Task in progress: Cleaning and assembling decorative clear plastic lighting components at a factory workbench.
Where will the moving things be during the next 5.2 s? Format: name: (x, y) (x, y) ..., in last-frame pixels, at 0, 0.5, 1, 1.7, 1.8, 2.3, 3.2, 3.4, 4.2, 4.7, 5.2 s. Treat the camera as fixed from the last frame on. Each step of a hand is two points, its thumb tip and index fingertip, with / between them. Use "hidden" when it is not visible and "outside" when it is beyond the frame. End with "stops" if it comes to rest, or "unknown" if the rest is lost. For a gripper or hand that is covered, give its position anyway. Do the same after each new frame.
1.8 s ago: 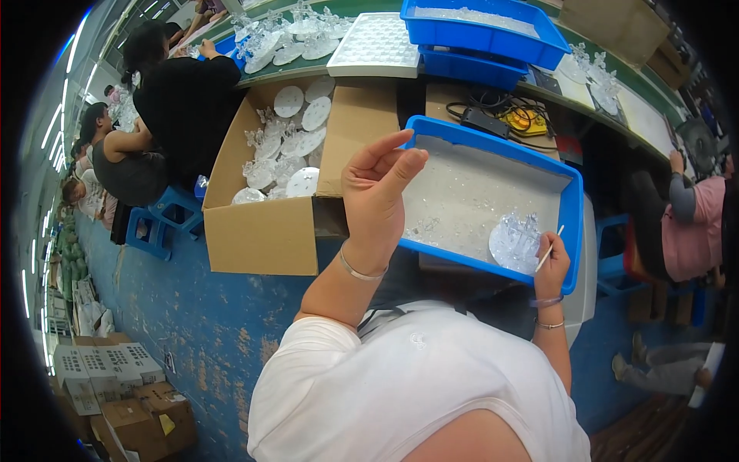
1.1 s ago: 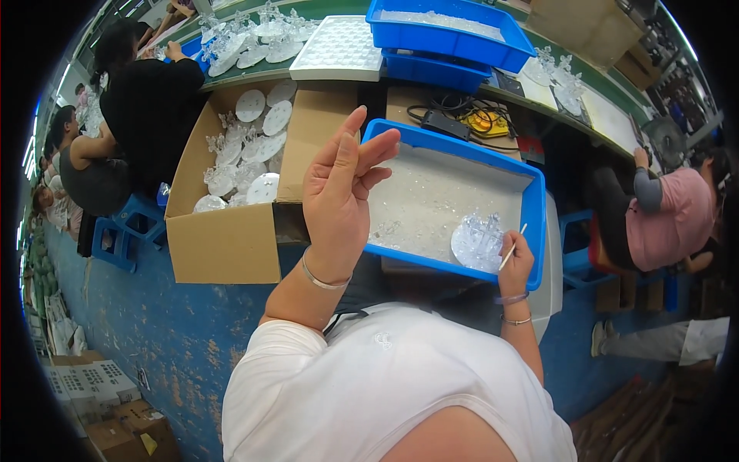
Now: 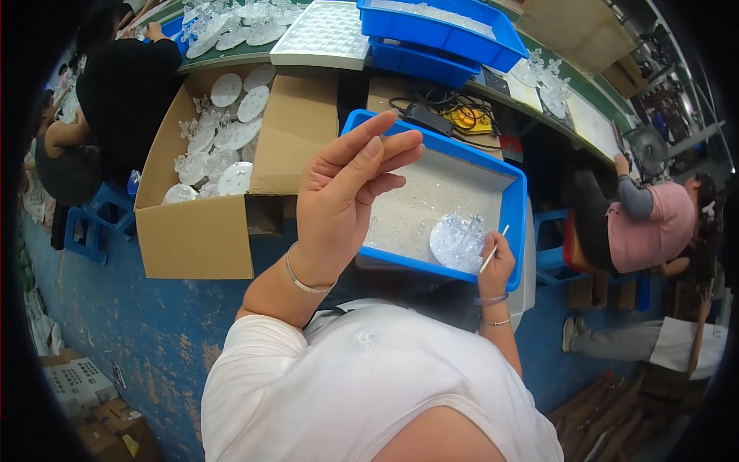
left hand: (370, 146)/(386, 111) (379, 147)/(397, 112) (382, 162)/(398, 125) (353, 148)/(405, 119) (356, 147)/(406, 119) (305, 164)/(392, 94) (317, 399)/(438, 347) (286, 376)/(430, 340) (316, 337)/(513, 331) (297, 162)/(386, 199) (301, 159)/(369, 195)

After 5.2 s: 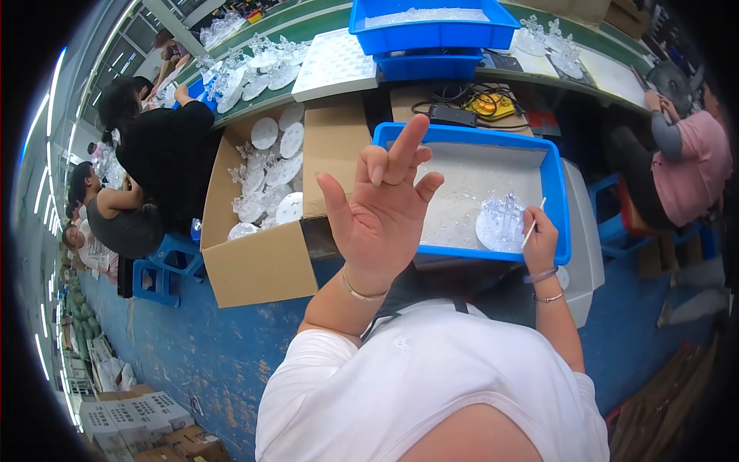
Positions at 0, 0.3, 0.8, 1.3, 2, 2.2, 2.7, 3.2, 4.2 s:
clear plastic figurine ornament with round base: (501, 224) (501, 224) (501, 224) (512, 213) (471, 169) (463, 175) (468, 146) (461, 143) (471, 152)
thin wooden stick: (533, 223) (530, 216) (540, 207) (554, 187) (517, 150) (518, 162) (520, 148) (532, 143) (532, 145)
left hand: (317, 174)/(374, 189) (419, 177)/(394, 175) (436, 165)/(423, 178) (452, 163)/(436, 158) (493, 153)/(480, 134) (495, 166)/(485, 145) (469, 144)/(465, 126) (455, 136)/(449, 136) (479, 168)/(470, 159)
right hand: (525, 214)/(527, 214) (525, 207)/(527, 205) (535, 196)/(533, 196) (544, 172)/(541, 176) (505, 141)/(505, 145) (502, 147)/(500, 149) (507, 133)/(494, 130) (533, 121)/(519, 134) (528, 119)/(520, 140)

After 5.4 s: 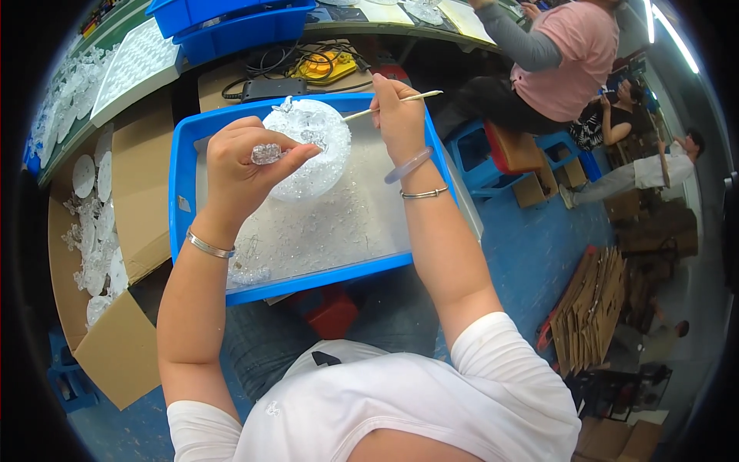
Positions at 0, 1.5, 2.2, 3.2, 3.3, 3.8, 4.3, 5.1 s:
clear plastic figurine ornament with round base: (304, 147) (296, 146) (295, 144) (301, 147) (300, 148) (297, 148) (288, 146) (281, 141)
thin wooden stick: (391, 105) (390, 106) (387, 105) (392, 105) (390, 105) (391, 106) (384, 105) (372, 105)
left hand: (313, 152)/(295, 144) (301, 139)/(288, 139) (301, 137)/(288, 140) (313, 140)/(293, 139) (314, 141)/(293, 139) (310, 140)/(292, 137) (301, 138)/(281, 136) (250, 128)/(243, 140)
right hand: (377, 76)/(372, 103) (373, 79)/(372, 105) (373, 77)/(369, 106) (376, 78)/(374, 106) (375, 78)/(374, 105) (375, 79)/(376, 107) (375, 76)/(374, 108) (364, 74)/(354, 102)

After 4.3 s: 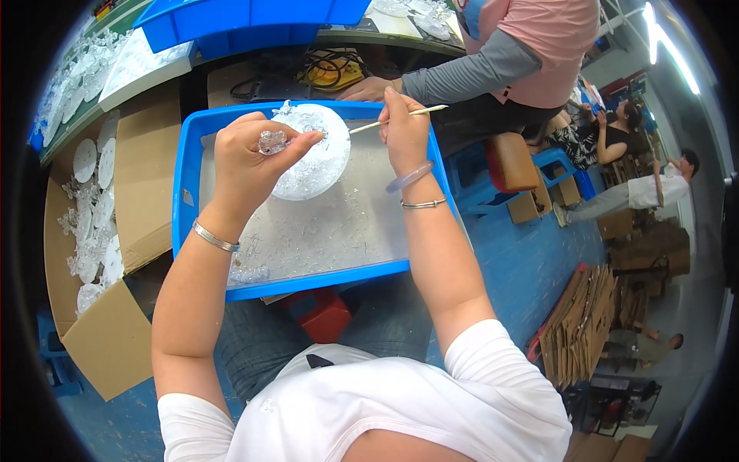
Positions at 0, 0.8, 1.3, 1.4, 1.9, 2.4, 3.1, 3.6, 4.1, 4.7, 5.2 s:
clear plastic figurine ornament with round base: (305, 149) (296, 144) (279, 121) (278, 117) stops
thin wooden stick: (397, 118) (386, 116) (377, 104) (376, 100) (342, 117) (338, 117) (337, 119) (334, 115) (337, 119) stops
left hand: (319, 142)/(299, 138) (267, 128)/(259, 138) (279, 126)/(267, 123) (288, 123)/(275, 120) (300, 135)/(283, 124) stops
right hand: (391, 89)/(387, 120) (381, 86)/(368, 112) (394, 90)/(375, 97) (391, 90)/(376, 97) (343, 111)/(332, 107) (338, 112)/(328, 109) (338, 112)/(327, 109) (333, 112)/(324, 108) (338, 115)/(326, 114) stops

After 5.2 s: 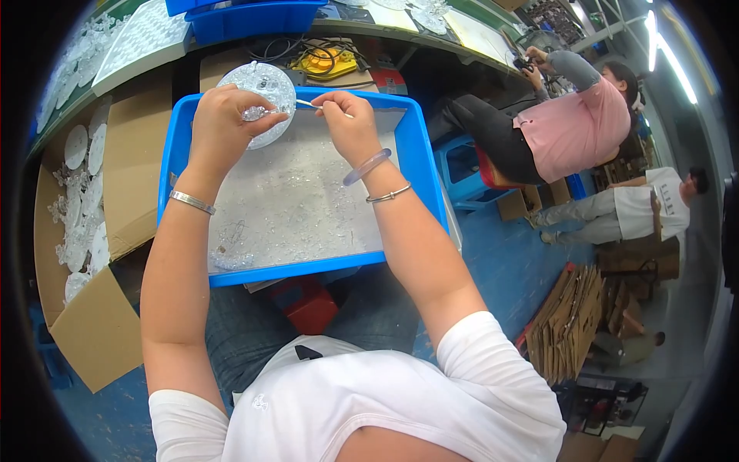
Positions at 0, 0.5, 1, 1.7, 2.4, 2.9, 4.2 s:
clear plastic figurine ornament with round base: (257, 103) (259, 102) (258, 103) (258, 103) (258, 103) (259, 105) (297, 166)
thin wooden stick: (323, 109) (325, 103) (324, 104) (325, 100) (324, 105) (318, 106) (359, 128)
left hand: (282, 116)/(269, 109) (283, 117)/(270, 107) (281, 116)/(270, 107) (281, 117)/(269, 107) (281, 116)/(269, 107) (277, 121)/(264, 112) (314, 118)/(299, 129)
right hand: (325, 103)/(315, 104) (326, 99)/(315, 100) (326, 99)/(316, 100) (327, 98)/(314, 98) (327, 98)/(315, 97) (321, 103)/(310, 103) (321, 151)/(328, 127)

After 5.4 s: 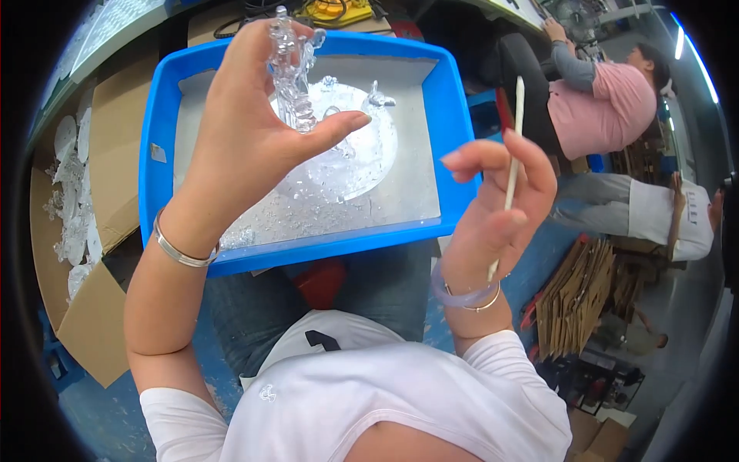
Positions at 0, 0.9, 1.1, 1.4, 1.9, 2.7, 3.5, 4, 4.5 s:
clear plastic figurine ornament with round base: (327, 127) (298, 140) (286, 137) (305, 126) (306, 129) (285, 152) (297, 141) (294, 146) (313, 136)
thin wooden stick: (512, 176) (477, 191) (473, 193) (440, 206) (376, 242) (403, 214) (356, 238) (354, 234) (380, 220)
left hand: (346, 124)/(314, 40) (214, 75)/(240, 33) (220, 93)/(251, 65) (245, 103)/(273, 79) (284, 104)/(303, 69) (337, 34)/(290, 81) (293, 24)/(261, 87) (316, 23)/(288, 84) (340, 58)/(301, 92)
right hand: (492, 211)/(484, 149) (472, 205)/(454, 189) (491, 209)/(467, 182) (454, 215)/(445, 200) (401, 270)/(382, 250) (404, 251)/(407, 231) (378, 262)/(364, 247) (377, 242)/(360, 243) (395, 221)/(381, 222)

